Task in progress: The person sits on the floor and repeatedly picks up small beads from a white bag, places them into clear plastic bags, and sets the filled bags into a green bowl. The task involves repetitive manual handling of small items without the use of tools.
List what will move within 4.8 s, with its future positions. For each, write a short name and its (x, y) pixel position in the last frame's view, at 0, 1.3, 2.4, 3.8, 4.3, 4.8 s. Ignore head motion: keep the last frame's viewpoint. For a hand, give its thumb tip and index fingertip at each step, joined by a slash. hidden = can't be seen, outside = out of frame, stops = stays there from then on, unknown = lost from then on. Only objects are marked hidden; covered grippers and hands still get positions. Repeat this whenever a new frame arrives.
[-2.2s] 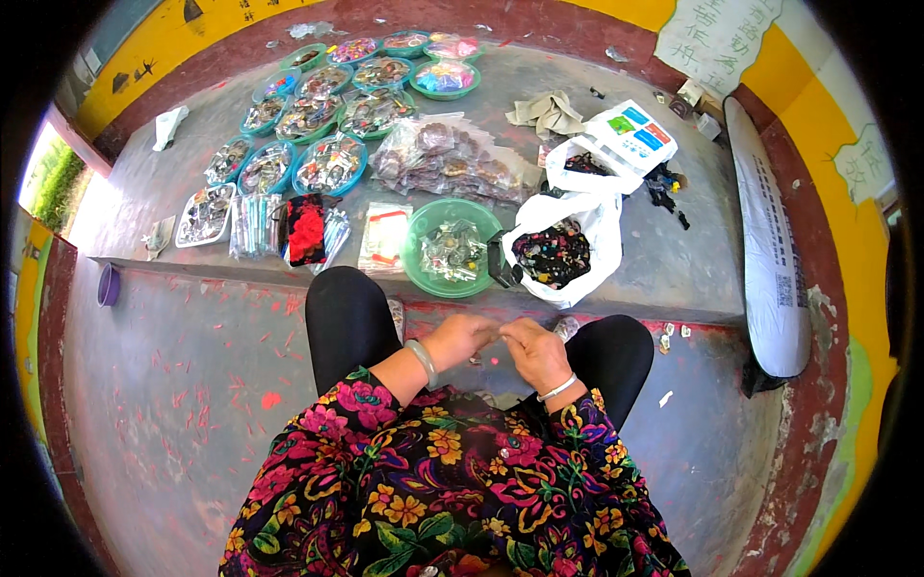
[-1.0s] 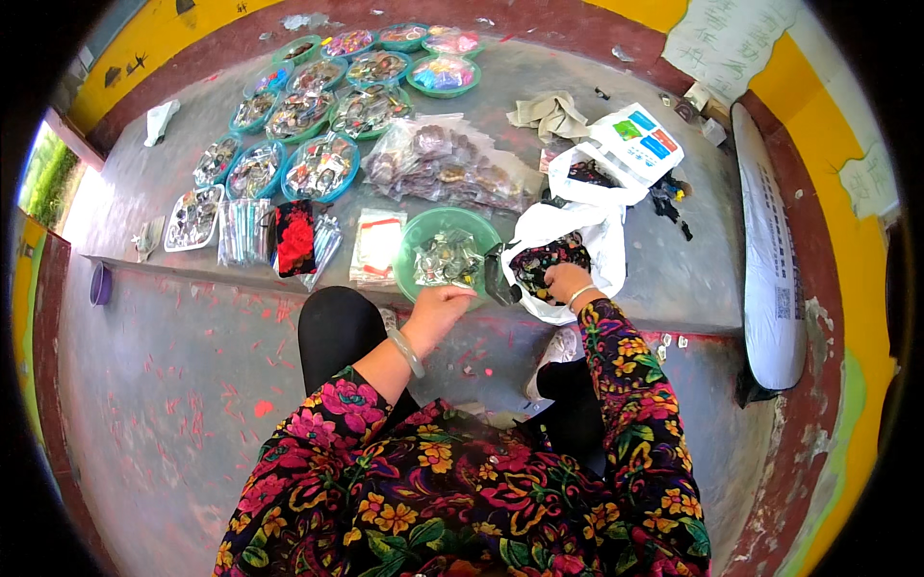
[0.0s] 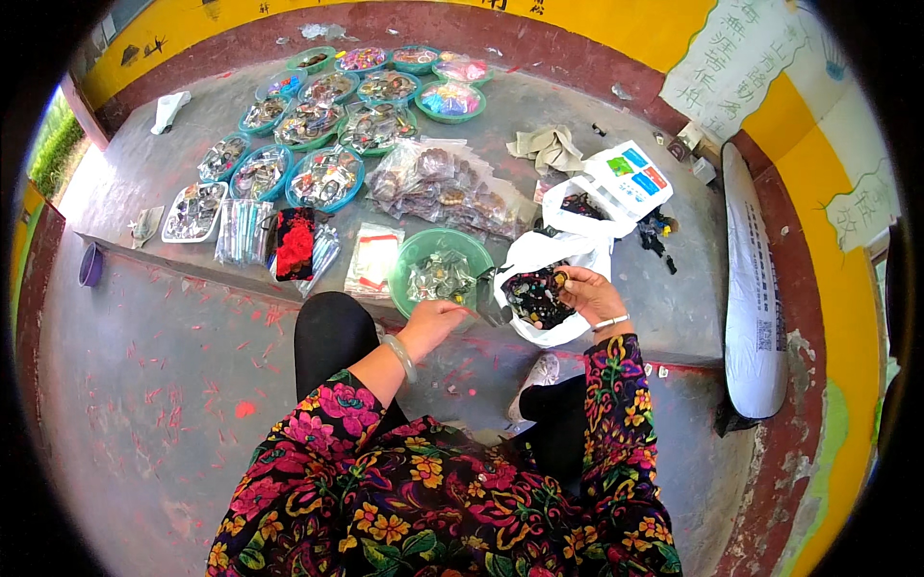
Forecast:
bead pendant on black cord: (560, 280) (519, 298) (487, 323) (482, 318) (479, 319) (478, 325)
left hand: (462, 314)/(469, 317) (469, 315)/(476, 316) (482, 332)/(491, 327) (480, 336)/(486, 319) stops
right hand: (569, 284)/(560, 273) (526, 287)/(511, 284) (491, 320)/(490, 317) (493, 315)/(489, 306) (499, 318)/(489, 313) (497, 325)/(486, 325)

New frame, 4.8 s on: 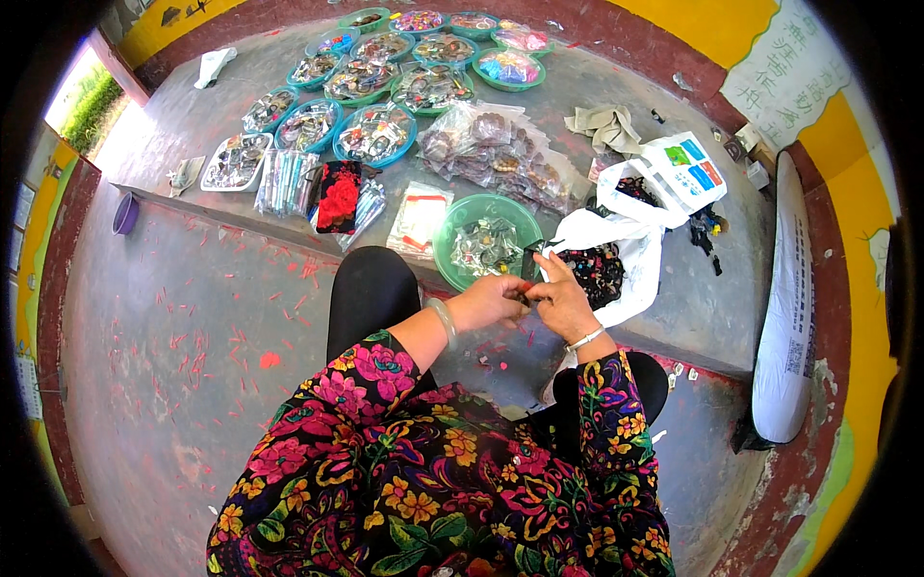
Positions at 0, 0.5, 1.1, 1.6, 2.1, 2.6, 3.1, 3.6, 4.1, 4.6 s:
bead pendant on black cord: (523, 297) (524, 298) (521, 296) (519, 300) (524, 291) (516, 300) (522, 287) (525, 288) (509, 271) (507, 268)
small clear plastic bag: (520, 297) (519, 298) (517, 296) (517, 300) (517, 291) (515, 300) (523, 282) (525, 282) (511, 266) (509, 264)
left hand: (526, 309)/(535, 293) (527, 309)/(536, 289) (522, 310)/(529, 288) (523, 315)/(531, 293) (518, 305)/(527, 287) (520, 316)/(529, 297) (518, 299)/(527, 282) (519, 287)/(525, 282) (505, 266)/(506, 265) (500, 262)/(501, 260)
right hand: (542, 300)/(531, 298) (546, 298)/(531, 292) (543, 300)/(525, 287) (538, 306)/(523, 295) (546, 297)/(530, 284) (537, 307)/(527, 298) (535, 286)/(534, 272) (533, 278)/(530, 281) (523, 290)/(525, 294) (523, 290)/(528, 291)

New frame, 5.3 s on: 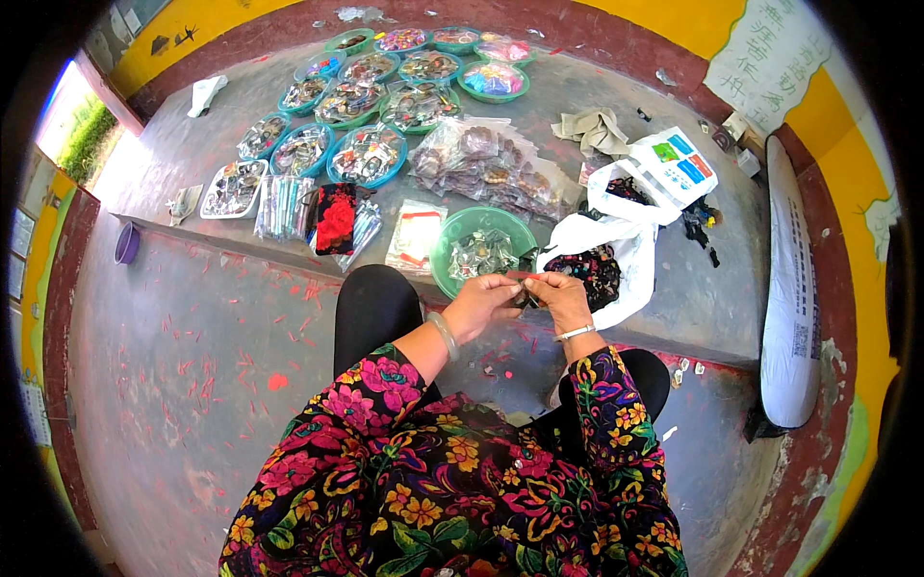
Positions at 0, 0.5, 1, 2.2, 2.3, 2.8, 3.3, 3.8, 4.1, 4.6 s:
thin red adhesive backing strip: (520, 276) (516, 274) (517, 270) hidden hidden hidden hidden hidden hidden (528, 293)
right hand: (528, 281)/(526, 280) (525, 284)/(525, 285) (530, 279)/(526, 281) (523, 299)/(526, 301) (523, 298)/(526, 300) (521, 298)/(526, 298) (523, 299)/(528, 303) (526, 293)/(525, 288) stops

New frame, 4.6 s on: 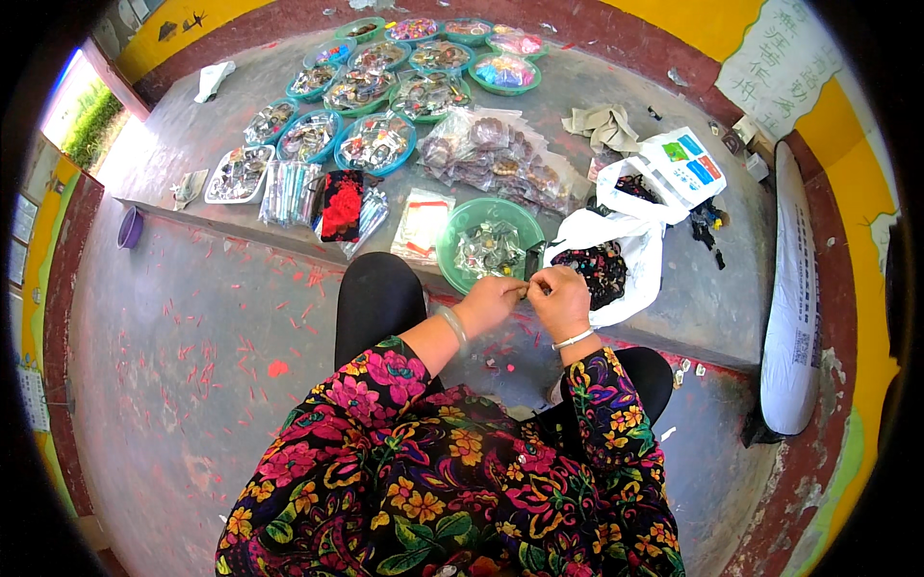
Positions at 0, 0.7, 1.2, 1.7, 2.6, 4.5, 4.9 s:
bead pendant on black cord: (521, 293) (503, 281) (487, 296) (491, 298) (501, 300) (514, 327) (511, 311)
small clear plastic bag: (523, 293) (501, 281) (487, 293) (491, 295) (501, 297) (514, 324) (512, 309)
thin red adhesive backing strip: (536, 286) (544, 289) (525, 324) (513, 326) hidden hidden hidden
left hand: (523, 293)/(528, 287) (487, 278)/(499, 277) (479, 281)/(491, 280) (487, 284)/(497, 284) (491, 283)/(501, 283) (506, 302)/(513, 304) (503, 293)/(512, 294)
right hand: (535, 284)/(539, 284) (559, 283)/(558, 282) (522, 328)/(522, 326) (513, 346)/(516, 323) (525, 314)/(521, 306) (527, 314)/(519, 307) (527, 305)/(527, 289)

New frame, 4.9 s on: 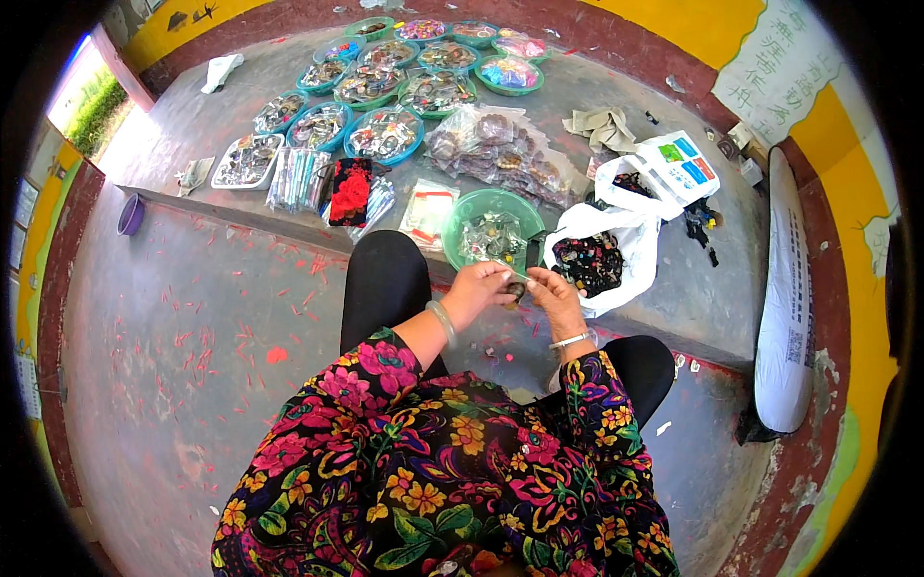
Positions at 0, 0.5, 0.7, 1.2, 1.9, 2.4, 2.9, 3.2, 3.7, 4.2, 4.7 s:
bead pendant on black cord: (514, 291) (517, 296) (519, 294) (519, 303) (519, 302) (522, 302) (521, 285) (524, 287) (523, 281) (512, 273) (511, 273)
left hand: (506, 273)/(515, 275) (513, 282)/(520, 283) (513, 279)/(521, 280) (520, 289)/(521, 290) (516, 284)/(520, 288) (515, 283)/(515, 286) (501, 266)/(509, 271) (504, 264)/(510, 268) (502, 267)/(507, 270) (493, 261)/(498, 263) (488, 258)/(492, 260)
right hand: (529, 286)/(529, 271) (525, 288)/(525, 286) (531, 287)/(529, 283) (531, 291)/(529, 289) (537, 282)/(537, 282) (535, 283)/(535, 285) (524, 294)/(525, 295) (527, 297)/(529, 295) (545, 282)/(543, 284) (541, 284)/(539, 286) (534, 289)/(533, 291)

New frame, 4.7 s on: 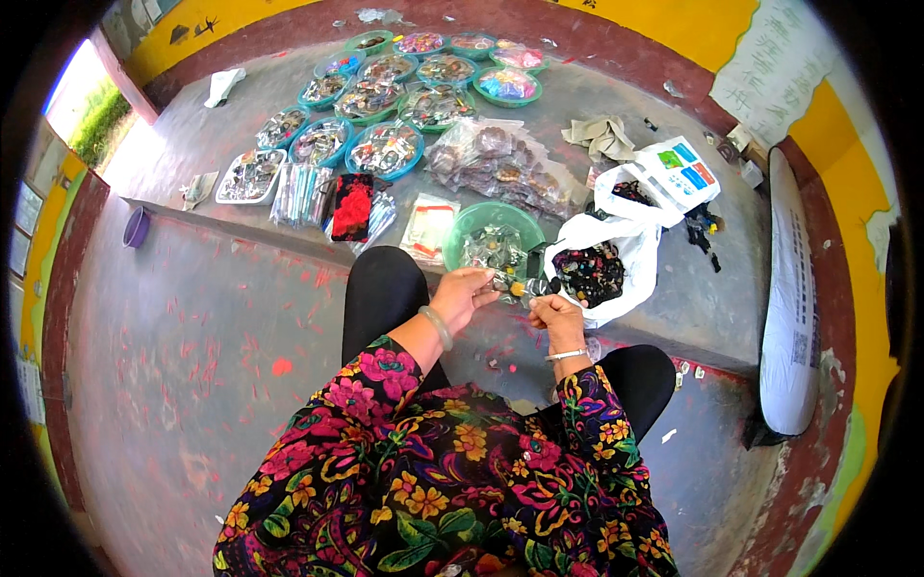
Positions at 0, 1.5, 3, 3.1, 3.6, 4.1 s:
small clear plastic bag: hidden (430, 227) (430, 227) (430, 227) (429, 228) (518, 299)
left hand: (487, 271)/(491, 274) (442, 243)/(442, 243) (426, 234)/(422, 236) (426, 234)/(421, 233) (422, 227)/(423, 225) (500, 289)/(499, 288)
right hand: (533, 301)/(532, 303) (530, 310)/(523, 310) (515, 316)/(508, 317) (514, 317)/(508, 318) (513, 319)/(507, 321) (525, 307)/(527, 289)

